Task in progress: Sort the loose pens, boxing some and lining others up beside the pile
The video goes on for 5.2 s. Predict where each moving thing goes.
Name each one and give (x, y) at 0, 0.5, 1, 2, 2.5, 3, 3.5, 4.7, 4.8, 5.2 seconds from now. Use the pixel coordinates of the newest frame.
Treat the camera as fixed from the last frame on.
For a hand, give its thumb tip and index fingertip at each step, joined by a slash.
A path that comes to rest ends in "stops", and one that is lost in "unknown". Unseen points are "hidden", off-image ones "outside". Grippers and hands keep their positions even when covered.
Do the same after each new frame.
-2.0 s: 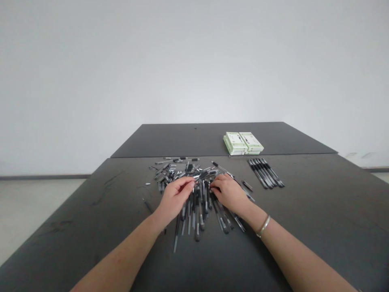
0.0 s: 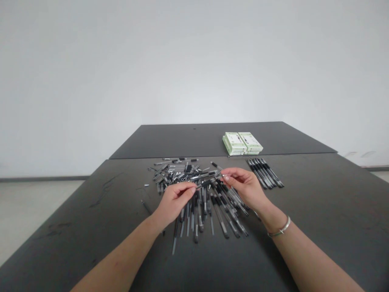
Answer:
small silver pen tip: (222, 177) (222, 181) (223, 181) (219, 185) (220, 185) (220, 186) (219, 187) (217, 187) (217, 186) (216, 179)
right hand: (224, 178)/(221, 174) (221, 183)/(219, 179) (222, 184)/(220, 180) (219, 186)/(218, 187) (219, 188)/(217, 184) (219, 187)/(217, 186) (219, 185)/(219, 195) (218, 185)/(217, 189) (217, 185)/(217, 190) (220, 178)/(216, 178)

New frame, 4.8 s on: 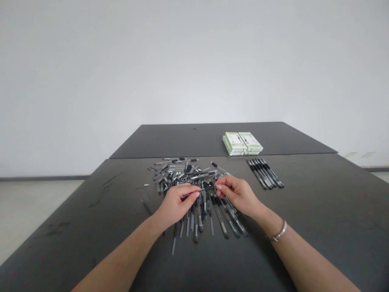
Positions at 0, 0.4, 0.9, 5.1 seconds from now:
clear pen with black grip: (203, 190) (200, 186) (192, 181) (193, 179)
left hand: (198, 192)/(204, 193) (196, 189)/(201, 189) (190, 183)/(193, 182) (188, 182)/(191, 181)
right hand: (217, 185)/(217, 190) (220, 179)/(216, 178) (221, 183)/(214, 182) (237, 192)/(238, 196)

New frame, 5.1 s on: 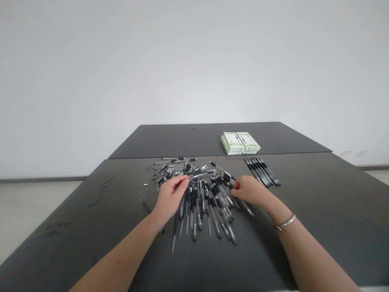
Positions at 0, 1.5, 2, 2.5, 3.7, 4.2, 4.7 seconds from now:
right hand: (235, 190)/(237, 194) (230, 183)/(231, 183) (236, 176)/(231, 175) (232, 174)/(228, 171) (233, 170)/(228, 172) (244, 176)/(241, 176) (245, 178)/(241, 178)

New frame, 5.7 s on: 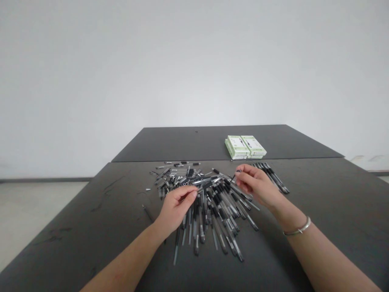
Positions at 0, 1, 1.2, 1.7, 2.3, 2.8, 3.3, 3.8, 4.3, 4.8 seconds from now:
clear pen cap with black clip: (235, 176) (231, 184) (231, 187) (233, 187) (234, 187) (234, 187) (232, 188) (231, 189) (227, 192) (223, 195)
right hand: (235, 173)/(238, 174) (232, 185)/(227, 182) (230, 188)/(224, 184) (234, 186)/(228, 184) (232, 188)/(227, 186) (234, 188)/(229, 186) (235, 187)/(231, 185) (232, 189)/(227, 186) (229, 194)/(224, 189) (228, 195)/(220, 190)

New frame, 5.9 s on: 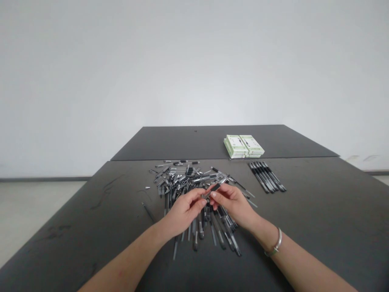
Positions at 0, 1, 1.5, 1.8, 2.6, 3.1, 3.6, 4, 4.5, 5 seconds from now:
clear pen with black grip: (205, 195) (258, 179) (258, 179) (253, 178) stops
clear pen cap with black clip: (216, 187) (248, 168) stops
clear pen barrel with black grip: hidden (239, 185) (239, 185) (239, 185) (236, 187) (218, 180) (206, 192) (201, 189) (201, 189) (196, 200)
thin black ink refill: hidden hidden hidden hidden hidden hidden (241, 190) (241, 190) (241, 192) (236, 184)
left hand: (207, 201)/(213, 202) (199, 197)/(205, 198) (199, 197)/(204, 198) (198, 196)/(204, 198) (198, 197)/(204, 198) (201, 191)/(201, 183) (195, 186)/(199, 184) (188, 180)/(191, 181) (187, 179)/(189, 180) (186, 179)/(190, 185)
right hand: (211, 194)/(210, 196) (253, 175)/(256, 176) (253, 175)/(256, 176) (247, 175)/(247, 175) (233, 183)/(234, 186) (227, 185)/(225, 187) (221, 193)/(219, 193) (242, 181)/(240, 182) (242, 189)/(242, 192) (240, 186)/(240, 189)

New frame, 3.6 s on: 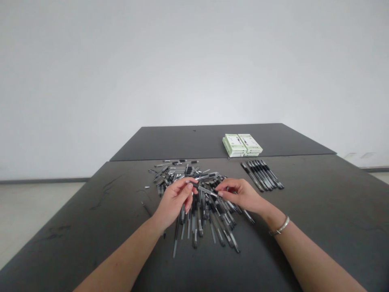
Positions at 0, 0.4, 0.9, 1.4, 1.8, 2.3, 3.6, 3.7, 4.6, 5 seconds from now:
clear pen barrel with black grip: (205, 190) (199, 187) (199, 187) (194, 198) (190, 196) (196, 197) (198, 201) (199, 201) (191, 190) (187, 186)
thin black ink refill: (239, 187) (239, 187) (238, 190) (234, 181) (219, 185) (227, 178) (225, 182) (223, 184) (202, 181) (197, 178)
left hand: (193, 184)/(197, 183) (186, 178)/(190, 179) (185, 177)/(188, 178) (184, 177)/(189, 183) (195, 188)/(199, 192) (202, 197)/(207, 193) (204, 201)/(212, 193) (204, 200)/(213, 193) (197, 191)/(201, 183) (195, 186)/(196, 180)
right hand: (219, 191)/(217, 191) (240, 178)/(238, 180) (240, 187)/(240, 190) (238, 184)/(238, 187) (220, 188)/(214, 182) (226, 178)/(226, 183) (226, 180)/(223, 183) (219, 187)/(216, 189) (225, 176)/(225, 180) (239, 178)/(230, 175)

